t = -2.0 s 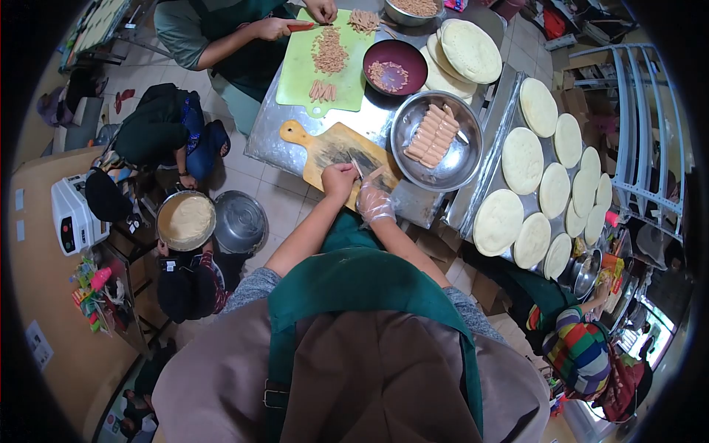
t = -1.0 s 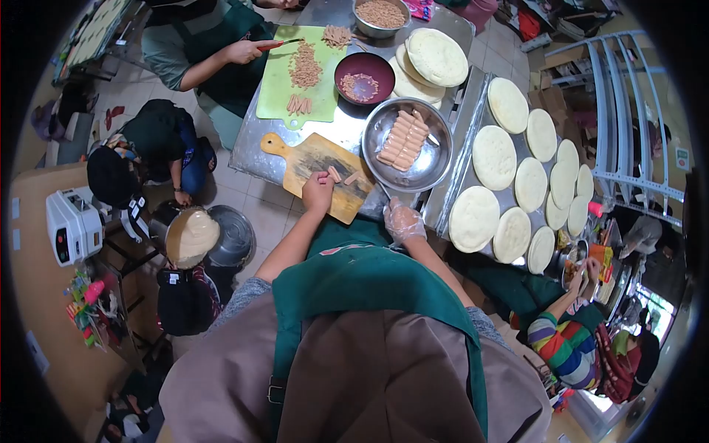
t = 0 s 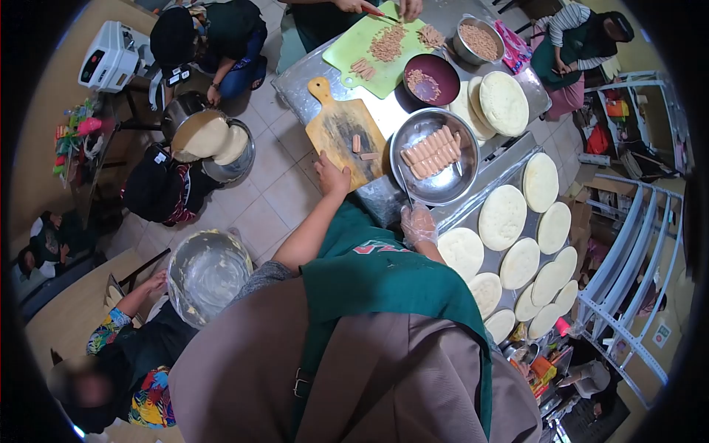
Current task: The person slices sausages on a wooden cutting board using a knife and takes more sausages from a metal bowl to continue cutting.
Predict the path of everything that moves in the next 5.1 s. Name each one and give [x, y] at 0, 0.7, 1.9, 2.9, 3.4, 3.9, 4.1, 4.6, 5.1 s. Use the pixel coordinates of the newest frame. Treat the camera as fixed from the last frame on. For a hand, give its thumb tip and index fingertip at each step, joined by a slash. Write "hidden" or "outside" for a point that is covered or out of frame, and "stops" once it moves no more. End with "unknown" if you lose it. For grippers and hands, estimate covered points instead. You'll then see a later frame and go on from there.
kitchen knife: [407, 190] [404, 195] [379, 176] [378, 175] [380, 180] [374, 169] [379, 174] [377, 171] [372, 163]
left hand: [347, 169]/[321, 153] [373, 162]/[376, 156] [371, 161]/[367, 164] [368, 162]/[367, 163] [368, 160]/[366, 161] [368, 160]/[366, 160] [368, 159]/[366, 160] [357, 138]/[350, 138] [350, 137]/[344, 135]
right hand: [406, 208]/[414, 207] [403, 205]/[409, 208] [382, 191]/[385, 189] [382, 193]/[385, 188] [385, 199]/[388, 195] [377, 185]/[381, 182] [384, 195]/[388, 191] [381, 190]/[384, 187] [373, 179]/[375, 180]

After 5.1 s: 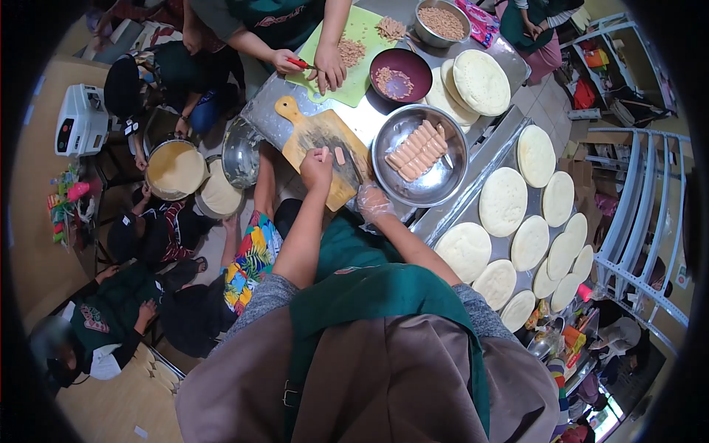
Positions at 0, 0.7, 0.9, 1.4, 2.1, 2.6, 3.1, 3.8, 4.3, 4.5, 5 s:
kitchen knife: [358, 175] [361, 182] [356, 176] [361, 186] [360, 188] [360, 188] [354, 181] [354, 181] [353, 179] [360, 193] [359, 192]
thick sausage piece: [339, 155] [348, 165] [348, 166] [348, 166] [349, 168] [348, 168] hidden hidden hidden hidden hidden
left hand: [329, 154]/[322, 153] [347, 163]/[343, 169] [347, 160]/[344, 167] [346, 162]/[344, 168] [345, 165]/[343, 169] [344, 167]/[343, 168] stops
right hand: [362, 191]/[365, 191] [369, 203]/[372, 198] [365, 196]/[366, 192] [371, 207]/[373, 201] [371, 211]/[375, 205] [371, 212]/[373, 207] [360, 198]/[362, 193] [363, 201]/[365, 198] [359, 197]/[362, 193] [372, 214]/[375, 205] [372, 213]/[374, 207]

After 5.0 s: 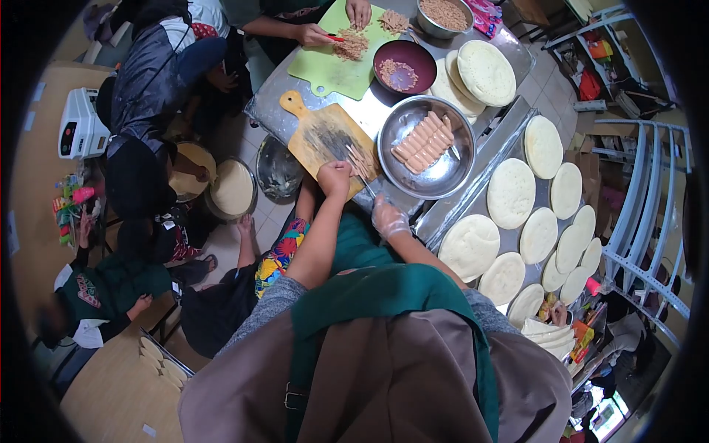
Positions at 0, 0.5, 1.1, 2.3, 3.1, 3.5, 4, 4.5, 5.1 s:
kitchen knife: [366, 185] [363, 183] [364, 182] [370, 174] [382, 179] [384, 185] [363, 173] [352, 161] [343, 91]
bunch of sausage strips: [357, 162] [356, 163] [356, 161] [356, 156] [357, 169] [358, 165] [361, 159] [349, 148] [336, 74]
left hand: [348, 164]/[348, 167] [347, 166]/[348, 167] [346, 165]/[346, 166] [365, 150]/[346, 153] [336, 143]/[330, 143] [356, 154]/[350, 146] [363, 156]/[355, 147] [350, 144]/[342, 138] [335, 70]/[330, 61]
right hand: [379, 206]/[381, 200] [375, 202]/[377, 193] [372, 201]/[374, 196] [382, 193]/[382, 190] [390, 197]/[390, 197] [390, 200]/[392, 201] [368, 182]/[372, 184] [355, 171]/[359, 174] [338, 108]/[341, 114]

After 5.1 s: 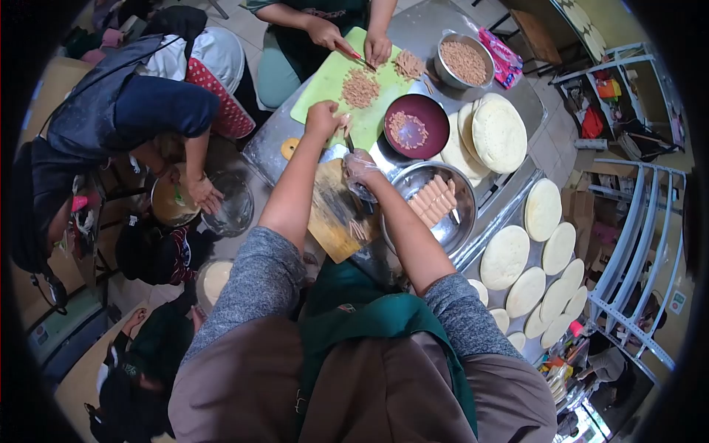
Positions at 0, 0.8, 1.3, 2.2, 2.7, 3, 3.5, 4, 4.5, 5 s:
kitchen knife: [349, 142] [368, 159] [390, 181] [370, 246] [349, 198] [357, 141] [456, 258] [478, 293] [471, 288] [371, 244]
small bunch of sausage strips: [358, 229] [358, 229] [358, 229] [356, 230] [343, 180] [351, 121] hidden hidden hidden hidden
whole sausage: hidden hidden hidden hidden hidden hidden hidden [465, 208] [457, 213] [356, 225]
left hand: [342, 119]/[337, 108] [343, 135]/[336, 131] [355, 136]/[334, 124] [360, 235]/[354, 224] [348, 180]/[344, 171] [351, 127]/[347, 122] [463, 196]/[453, 187] [464, 207]/[458, 195] [464, 220]/[460, 210] [361, 233]/[350, 224]
right hand: [342, 161]/[345, 167] [370, 183]/[375, 183] [389, 206]/[392, 207] [378, 259]/[380, 271] [351, 206]/[355, 219] [357, 172]/[357, 170] [448, 276]/[444, 280] [466, 305]/[459, 307] [457, 301]/[454, 304] [372, 270]/[373, 271]

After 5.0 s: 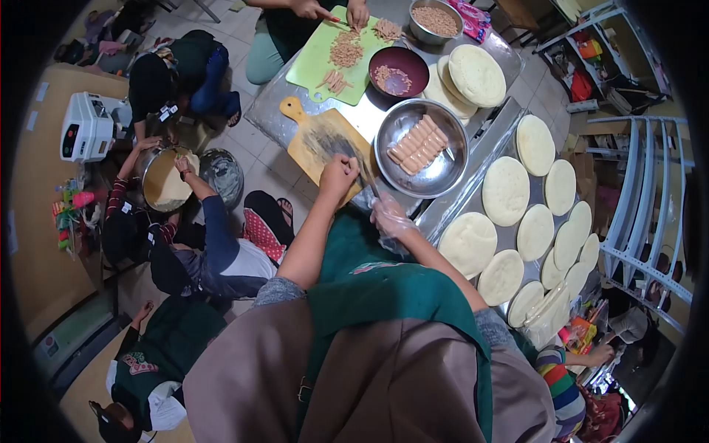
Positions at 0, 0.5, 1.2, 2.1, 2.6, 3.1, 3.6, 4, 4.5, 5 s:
right hand: [372, 202]/[374, 207] [370, 193]/[373, 187] [376, 194]/[379, 185] [368, 184]/[371, 182] [367, 190]/[371, 185] [381, 196]/[383, 193] [369, 191]/[371, 189] [366, 190]/[369, 188] [367, 200]/[371, 196] [383, 209]/[387, 211]

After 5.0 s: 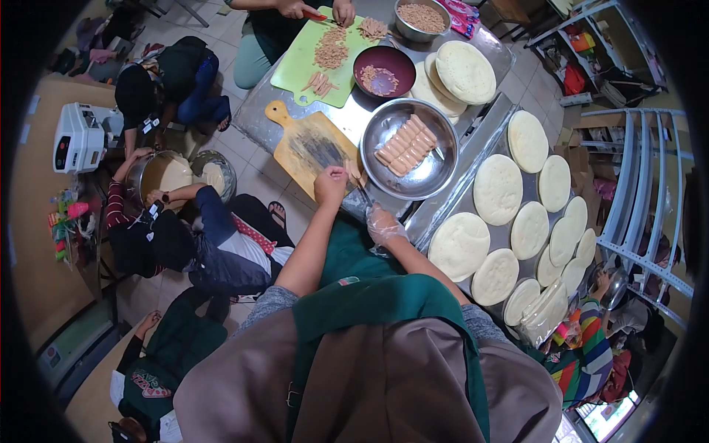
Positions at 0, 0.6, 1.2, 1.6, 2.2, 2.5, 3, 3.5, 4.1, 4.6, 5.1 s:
kitchen knife: [362, 193] [352, 183] [350, 178] [349, 178] [344, 174] [347, 181] [344, 174] [341, 167] [344, 174] [340, 168] [350, 175]
right hand: [372, 212]/[376, 214] [358, 198]/[362, 199] [360, 202]/[365, 194] [359, 199]/[362, 193] [350, 191]/[354, 187] [354, 204]/[358, 197] [354, 192]/[357, 192] [347, 188]/[351, 182] [352, 193]/[354, 188] [345, 185]/[349, 185] [357, 193]/[361, 192]

